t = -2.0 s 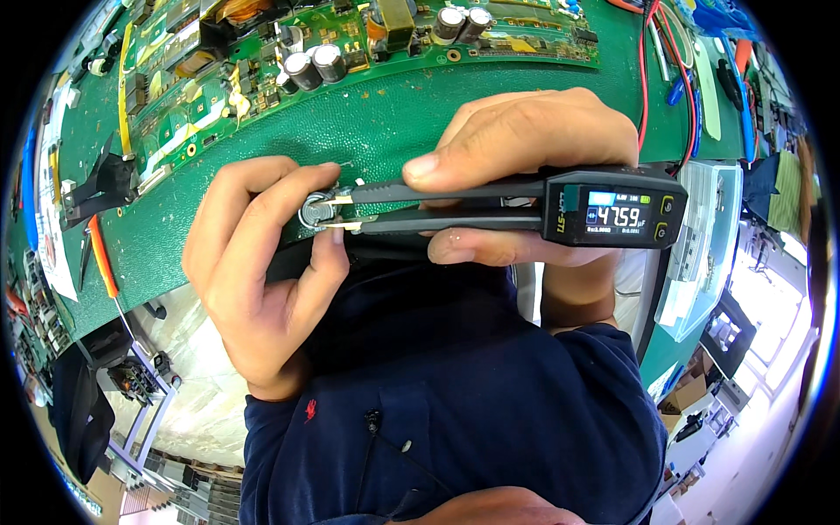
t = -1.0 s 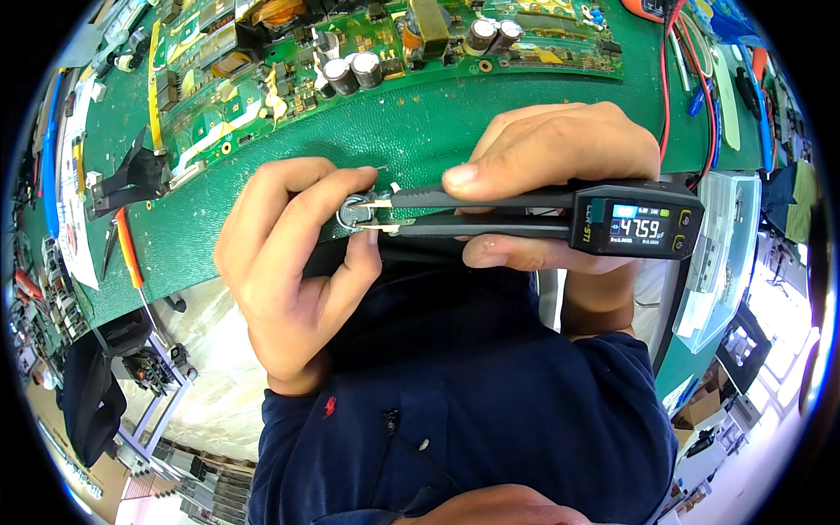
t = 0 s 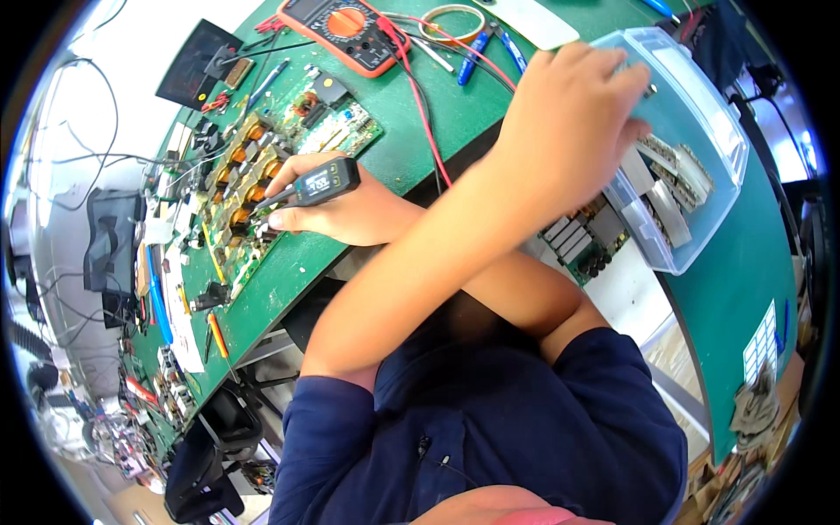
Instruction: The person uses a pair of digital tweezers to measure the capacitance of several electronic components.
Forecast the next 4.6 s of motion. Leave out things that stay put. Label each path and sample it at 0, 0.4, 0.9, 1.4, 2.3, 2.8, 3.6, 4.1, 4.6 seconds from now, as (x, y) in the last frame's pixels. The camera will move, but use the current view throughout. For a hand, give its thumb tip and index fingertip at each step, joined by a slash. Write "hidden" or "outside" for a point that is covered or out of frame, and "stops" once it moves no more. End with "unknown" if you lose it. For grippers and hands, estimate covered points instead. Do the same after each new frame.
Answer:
black digital LCR tweezers: (304, 190) (331, 185) (335, 167) (329, 174) (319, 180) (302, 285) (294, 292) (292, 313) (276, 264)
black cylindrical capacitor: hidden hidden hidden (182, 240) (282, 284) (266, 299) (289, 316) (273, 337) (280, 281)
left hand: (631, 119)/(647, 78) (367, 337)/(342, 310) (188, 242)/(183, 230) (181, 242)/(176, 240) (290, 296)/(273, 282) (262, 314)/(254, 288) (301, 324)/(266, 318) (289, 334)/(252, 340) (287, 287)/(268, 275)
right hand: (274, 226)/(273, 203) (304, 204)/(300, 182) (318, 183)/(311, 161) (312, 193)/(302, 169) (295, 195)/(290, 166) (295, 295)/(266, 264) (302, 322)/(280, 278) (302, 338)/(278, 298) (272, 306)/(257, 213)

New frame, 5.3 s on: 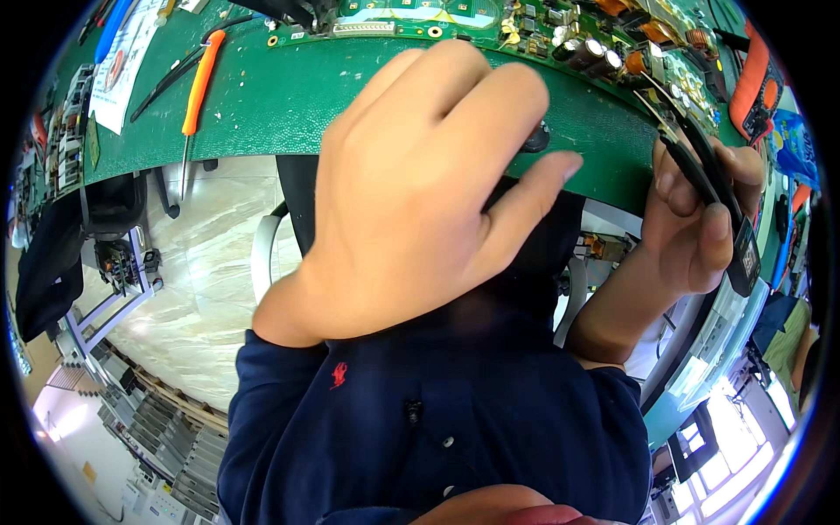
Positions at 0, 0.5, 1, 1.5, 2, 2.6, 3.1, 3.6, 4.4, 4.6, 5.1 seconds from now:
black digital LCR tweezers: (715, 190) (728, 195) (730, 203) (727, 199) (672, 193) (661, 191) (660, 188) (660, 190) (660, 205) stops
black cylindrical capacitor: (537, 136) (535, 138) (532, 140) (530, 141) (517, 139) (522, 143) (522, 144) (523, 145) (499, 143) stops
left hand: (522, 144)/(515, 115) (523, 116)/(487, 108) (502, 125)/(489, 111) (525, 157)/(498, 109) (490, 150)/(494, 113) (488, 155)/(492, 118) (492, 153)/(494, 119) (486, 155)/(496, 119) (478, 160)/(489, 115) (485, 159)/(497, 120) (484, 159)/(495, 119)
right hand: (722, 240)/(723, 131) (738, 244)/(737, 142) (735, 237)/(733, 144) (730, 233)/(730, 141) (638, 229)/(663, 137) (636, 250)/(656, 156) (629, 243)/(650, 155) (631, 243)/(649, 156) (611, 223)/(631, 148) stops

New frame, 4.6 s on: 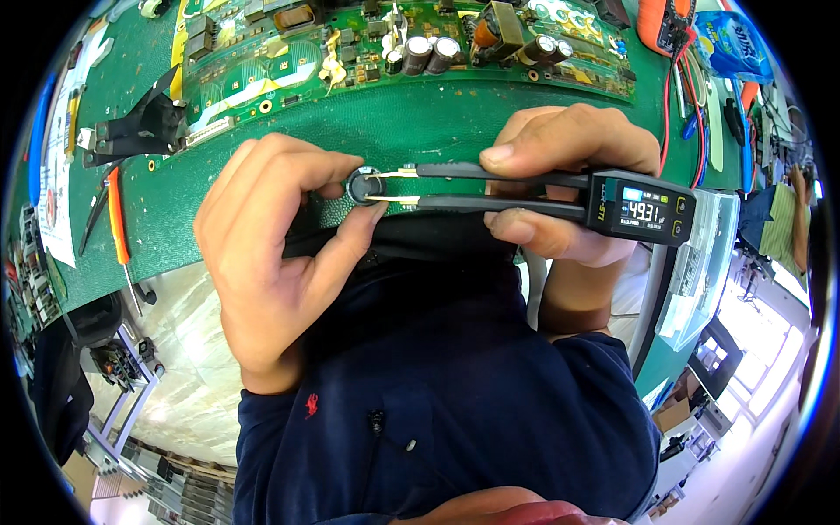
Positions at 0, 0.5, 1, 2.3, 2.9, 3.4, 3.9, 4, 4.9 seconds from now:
black digital LCR tweezers: (549, 194) (548, 194) (549, 193) (551, 61) (602, 100) (590, 92) (590, 83) (614, 81) (600, 321)
black cylindrical capacitor: (364, 185) (362, 185) hidden (727, 249) hidden hidden hidden hidden hidden
black capacitor with white glue: hidden hidden hidden hidden hidden outside (86, 212) (120, 400) (454, 317)
right hand: (491, 236)/(494, 147) (492, 239)/(494, 149) (491, 236)/(491, 146) (515, 79)/(508, 44) (553, 80)/(551, 34) (551, 75)/(549, 32) (569, 72)/(559, 26) (608, 63)/(587, 1) (505, 281)/(601, 273)

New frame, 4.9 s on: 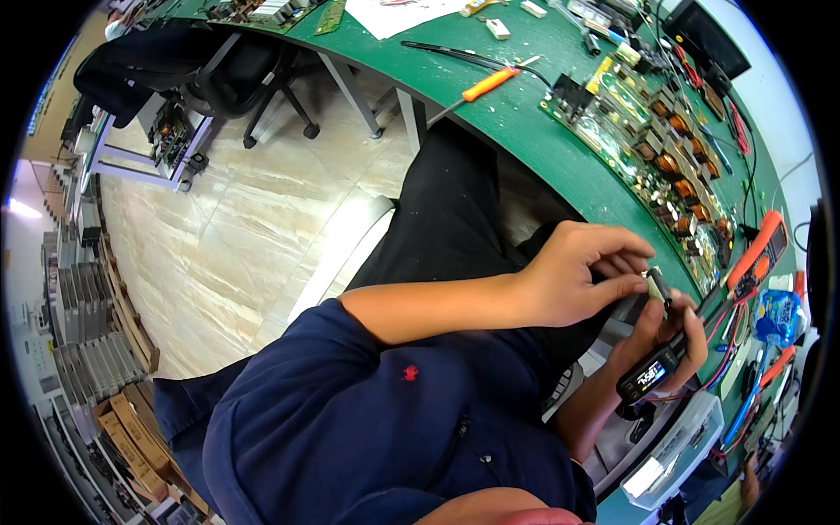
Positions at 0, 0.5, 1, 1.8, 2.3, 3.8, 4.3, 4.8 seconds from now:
black digital LCR tweezers: (682, 341) (658, 333) (688, 317) (678, 295) (700, 283) (680, 276) stops
black capacitor with white glue: (656, 286) (630, 284) (657, 272) (647, 263) (628, 221) stops
left hand: (636, 282)/(649, 261) (619, 281)/(622, 272) (611, 267)/(641, 242) (616, 266)/(647, 248) (605, 229)/(618, 209) (601, 235)/(615, 214) (601, 236)/(615, 215) unknown
right hand: (655, 305)/(693, 313) (628, 300)/(665, 305) (655, 282)/(696, 279) (650, 272)/(680, 256) (700, 290)/(701, 244) (671, 285)/(675, 254) stops

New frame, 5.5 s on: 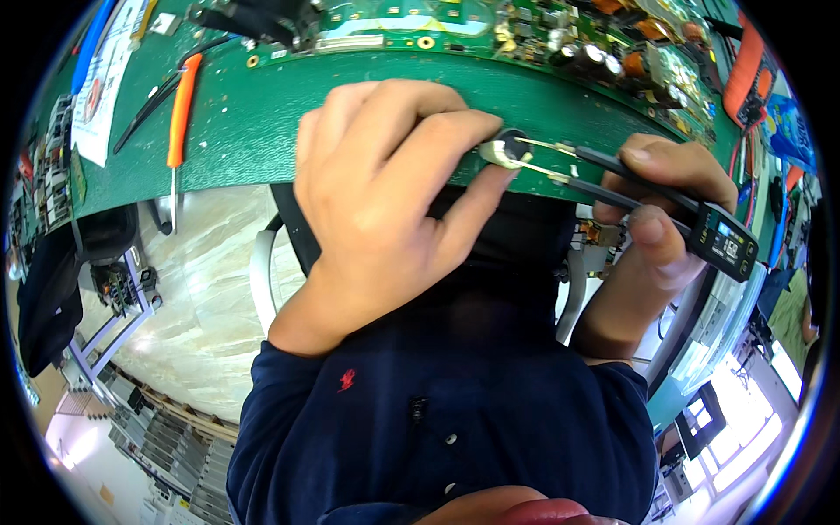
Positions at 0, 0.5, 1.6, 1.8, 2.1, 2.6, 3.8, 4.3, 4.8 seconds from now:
black digital LCR tweezers: (656, 198) (653, 200) (651, 200) (651, 200) (652, 200) (650, 199) (680, 119) (687, 124) (684, 125)
black capacitor with white glue: (505, 148) (490, 144) (484, 144) (483, 144) (483, 144) (483, 142) (749, 333) hidden hidden
left hand: (472, 161)/(475, 120) (462, 160)/(466, 117) (463, 160)/(465, 120) (463, 160)/(465, 120) (462, 158)/(464, 118) (465, 157)/(465, 117) (704, 349)/(734, 344) (291, 35)/outside outside
right hand: (636, 230)/(631, 137) (621, 219)/(617, 123) (610, 214)/(613, 130) (609, 214)/(612, 128) (608, 216)/(611, 130) (604, 224)/(610, 139) (685, 128)/(663, 81) (667, 102)/(663, 60) (661, 106)/(658, 63)

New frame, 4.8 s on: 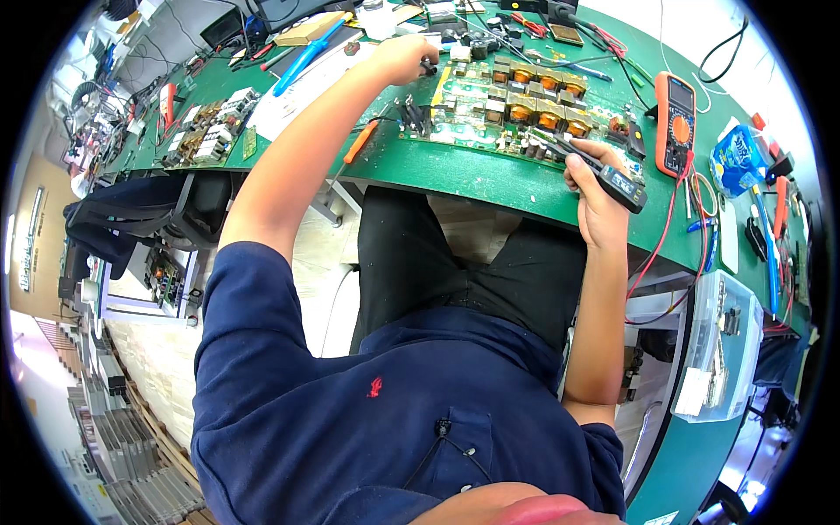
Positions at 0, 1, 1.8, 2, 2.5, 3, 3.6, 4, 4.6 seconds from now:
black digital LCR tweezers: (593, 167) (590, 183) (584, 194) (585, 194) (573, 187) (581, 196) stops
black cylindrical capacitor: (428, 66) (511, 181) stops
left hand: (420, 70)/(433, 61) (513, 190)/(509, 171) (511, 203)/(513, 180) (511, 204)/(512, 179) (501, 204)/(508, 178) stops
right hand: (572, 158)/(574, 142) (575, 174)/(570, 160) (572, 206)/(577, 180) (575, 208)/(576, 182) (565, 206)/(563, 177) (559, 213)/(560, 182) stops

